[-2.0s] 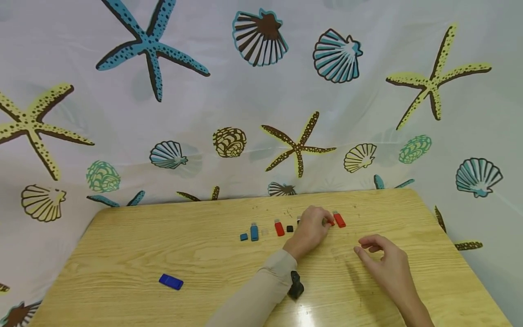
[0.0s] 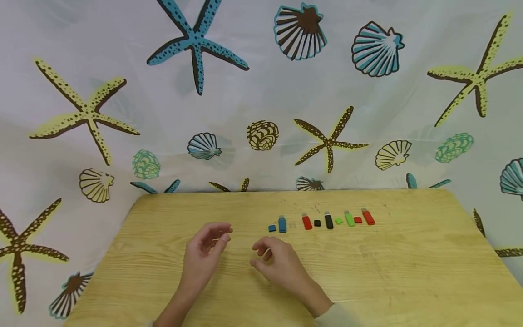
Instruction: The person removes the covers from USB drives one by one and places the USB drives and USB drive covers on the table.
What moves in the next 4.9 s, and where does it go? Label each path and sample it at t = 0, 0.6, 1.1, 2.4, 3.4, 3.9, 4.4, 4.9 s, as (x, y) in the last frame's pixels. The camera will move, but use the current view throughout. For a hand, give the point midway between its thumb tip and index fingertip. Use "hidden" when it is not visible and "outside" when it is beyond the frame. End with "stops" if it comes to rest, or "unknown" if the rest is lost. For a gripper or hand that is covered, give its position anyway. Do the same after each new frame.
dark blue USB drive: hidden (207, 266) (208, 265) (265, 250) (303, 239) (311, 239) (308, 245) (308, 246)
dark blue USB drive cover: hidden (198, 262) (197, 262) (252, 246) (289, 236) (297, 236) (293, 241) (294, 243)
left hand: (220, 224) (190, 232) (182, 232) (245, 237) (276, 229) (283, 229) (279, 234) (279, 236)
right hand: (240, 247) (202, 253) (199, 255) (250, 243) (284, 234) (291, 234) (289, 239) (288, 240)

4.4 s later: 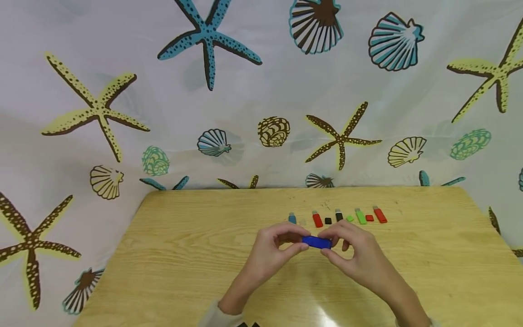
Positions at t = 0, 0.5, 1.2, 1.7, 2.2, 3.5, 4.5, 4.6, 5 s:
dark blue USB drive: (321, 243) (321, 244) (321, 244) (322, 244) (321, 244) (320, 246) (319, 246) (319, 245) (342, 232)
dark blue USB drive cover: (306, 240) (307, 242) (306, 241) (306, 242) (306, 242) (305, 243) (303, 243) (303, 243) (270, 221)
left hand: (292, 232) (291, 234) (292, 234) (292, 234) (291, 234) (291, 234) (290, 235) (289, 234) (259, 216)
right hand: (301, 238) (300, 239) (299, 238) (299, 238) (301, 238) (301, 240) (301, 240) (301, 240) (323, 228)

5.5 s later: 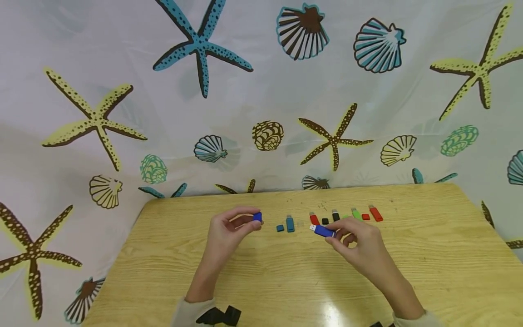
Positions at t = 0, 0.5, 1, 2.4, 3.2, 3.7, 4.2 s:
dark blue USB drive: (324, 232) (302, 232) (282, 228) (269, 226) (268, 225) (268, 226) hidden
dark blue USB drive cover: (257, 217) (252, 214) (249, 214) (246, 215) (248, 228) (249, 230) hidden
left hand: (247, 212) (240, 210) (237, 209) (234, 210) (237, 222) (237, 223) unknown
right hand: (306, 228) (288, 229) (269, 225) (255, 223) stops

